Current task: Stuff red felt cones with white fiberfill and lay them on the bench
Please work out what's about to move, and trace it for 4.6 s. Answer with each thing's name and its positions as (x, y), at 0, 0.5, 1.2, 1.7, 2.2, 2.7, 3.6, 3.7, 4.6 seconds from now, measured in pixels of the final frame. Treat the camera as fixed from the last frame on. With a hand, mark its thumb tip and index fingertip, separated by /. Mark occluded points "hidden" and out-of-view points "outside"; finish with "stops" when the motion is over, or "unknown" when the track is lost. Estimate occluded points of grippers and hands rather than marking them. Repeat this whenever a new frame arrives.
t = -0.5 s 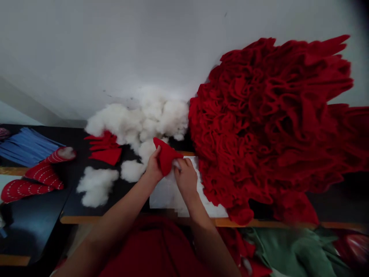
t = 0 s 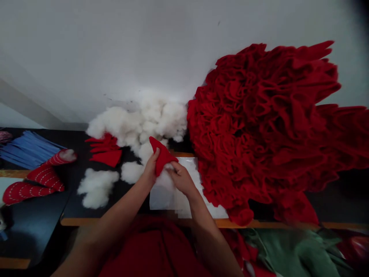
plain red felt cone: (162, 155) (172, 154) (169, 153) (170, 155) (169, 159) (158, 151) (173, 156) (169, 158) (167, 167)
tuft of white fiberfill: (167, 168) hidden hidden hidden hidden (168, 163) (172, 167) (169, 168) (161, 176)
left hand: (160, 149)/(166, 150) (166, 149)/(175, 150) (166, 147)/(170, 145) (166, 151)/(176, 150) (166, 151)/(173, 144) (154, 145)/(161, 146) (167, 176)/(164, 158) (165, 173)/(162, 159) (165, 168)/(160, 167)
right hand: (169, 168)/(163, 163) (180, 166)/(178, 161) (179, 167)/(172, 156) (163, 169)/(161, 153) (161, 173)/(162, 153) (167, 181)/(162, 167) (178, 171)/(179, 157) (172, 176)/(175, 158) (170, 180)/(169, 172)

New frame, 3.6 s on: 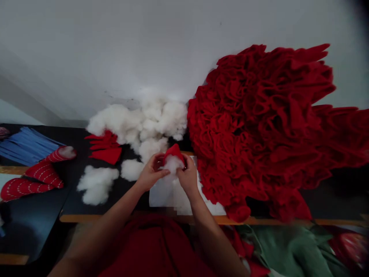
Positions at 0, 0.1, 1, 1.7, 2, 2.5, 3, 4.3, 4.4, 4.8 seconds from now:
plain red felt cone: (174, 153) (170, 155) (167, 164) (169, 162) (169, 163) (174, 162) (168, 160) stops
tuft of white fiberfill: (172, 164) (170, 165) (161, 173) (170, 172) (171, 172) (173, 173) (166, 167) (165, 163) stops
left hand: (168, 172)/(165, 155) (166, 170)/(163, 156) (165, 165)/(161, 164) (162, 165)/(163, 161) (168, 172)/(171, 162) (167, 166)/(167, 162) (161, 166)/(160, 160) (161, 164)/(158, 159) (160, 164)/(158, 159) (162, 166)/(159, 155)
right hand: (179, 168)/(180, 154) (173, 173)/(176, 155) (171, 177)/(170, 169) (178, 173)/(178, 166) (175, 172)/(174, 165) (180, 167)/(180, 162) (174, 170)/(177, 162) (170, 167)/(171, 162) (172, 165)/(173, 163) (176, 164)/(179, 163)

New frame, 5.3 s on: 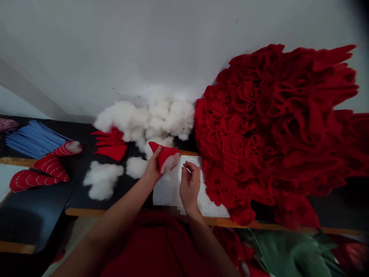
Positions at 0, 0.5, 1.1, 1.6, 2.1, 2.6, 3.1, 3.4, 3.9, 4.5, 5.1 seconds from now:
plain red felt cone: (165, 155) (167, 153) (166, 156) (172, 164) (192, 177) (197, 182) (179, 187) (173, 187) (163, 182) (162, 179) (166, 179)
left hand: (163, 146)/(170, 149) (176, 158)/(165, 146) (172, 156)/(168, 153) unknown
right hand: (182, 168)/(182, 162) (178, 166)/(182, 157) (179, 167)/(180, 164) (189, 174)/(187, 168) (216, 181)/(213, 179) (216, 193)/(210, 184) (192, 201)/(181, 193) (183, 202)/(171, 188) (179, 199)/(167, 190) (175, 197)/(165, 191) (179, 195)/(171, 186)

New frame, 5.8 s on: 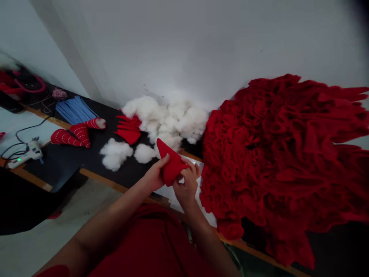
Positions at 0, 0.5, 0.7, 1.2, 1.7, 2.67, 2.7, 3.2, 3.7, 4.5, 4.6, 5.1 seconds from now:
plain red felt cone: (171, 163) (169, 160) (170, 160) (169, 160) (168, 158) (165, 158) (165, 158) (164, 159) (165, 161) (166, 161) (167, 161) (170, 161)
left hand: (170, 156)/(175, 160) (175, 165)/(174, 156) (173, 161)/(175, 157) (170, 156)/(170, 153) (166, 152)/(169, 150) (161, 147)/(165, 148) (161, 147)/(165, 148) (160, 149)/(167, 150) (163, 152)/(166, 150) (167, 157)/(168, 149) (170, 158)/(170, 149) (171, 159)/(169, 148)
right hand: (175, 174)/(173, 176) (173, 174)/(166, 169) (174, 173)/(167, 167) (171, 173)/(168, 162) (172, 175)/(163, 171) (177, 177)/(169, 166) (177, 177)/(169, 166) (173, 178)/(166, 164) (174, 180)/(169, 164) (174, 181)/(170, 164) (173, 181)/(169, 163) (176, 167)/(178, 156)

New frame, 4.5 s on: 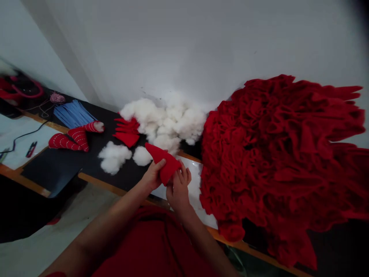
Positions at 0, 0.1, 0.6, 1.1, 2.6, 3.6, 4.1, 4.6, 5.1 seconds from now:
plain red felt cone: (165, 163) (166, 163) (168, 163) (168, 165) (179, 171) (219, 201) (205, 201) (201, 200) (200, 200)
tuft of white fiberfill: hidden hidden hidden hidden hidden (222, 207) (208, 206) (205, 205) (204, 205)
left hand: (165, 159)/(166, 151) (168, 160)/(168, 151) (169, 162)/(168, 150) (174, 167)/(172, 162) (177, 169)/(185, 166) (215, 191)/(225, 191) (202, 191)/(208, 191) (198, 190)/(204, 190) (197, 191)/(203, 190)
right hand: (173, 183)/(168, 166) (172, 183)/(168, 166) (175, 169)/(177, 157) (177, 166)/(176, 160) (180, 182)/(181, 171) (266, 242)/(266, 234) (255, 234)/(261, 235) (266, 243)/(262, 238) (264, 243)/(262, 238)

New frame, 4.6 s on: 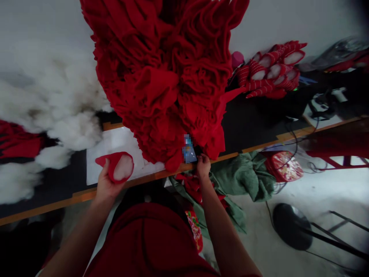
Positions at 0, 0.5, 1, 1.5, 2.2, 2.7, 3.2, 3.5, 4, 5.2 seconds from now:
plain red felt cone: (116, 166) (117, 166) (119, 166) (117, 164) (125, 160) (136, 162) (130, 158) stops
tuft of white fiberfill: (123, 168) (123, 168) (125, 167) (124, 165) (132, 168) (138, 170) (131, 168) (131, 167) (133, 171) hidden
left hand: (108, 160)/(114, 156) (110, 160)/(115, 156) (111, 159)/(117, 154) (109, 157)/(114, 153) (120, 156)/(130, 153) (127, 155)/(135, 154) (129, 164)/(124, 155) (125, 166)/(120, 159) (123, 170)/(121, 160) (125, 171)/(124, 163)
right hand: (201, 156)/(200, 154) (199, 157)/(199, 154) (196, 156)/(200, 154) (194, 165)/(194, 164) (136, 174)/(129, 165) (145, 168)/(142, 152) (137, 164)/(139, 152) (134, 164)/(138, 153) (142, 162)/(140, 156) (142, 164)/(140, 160)

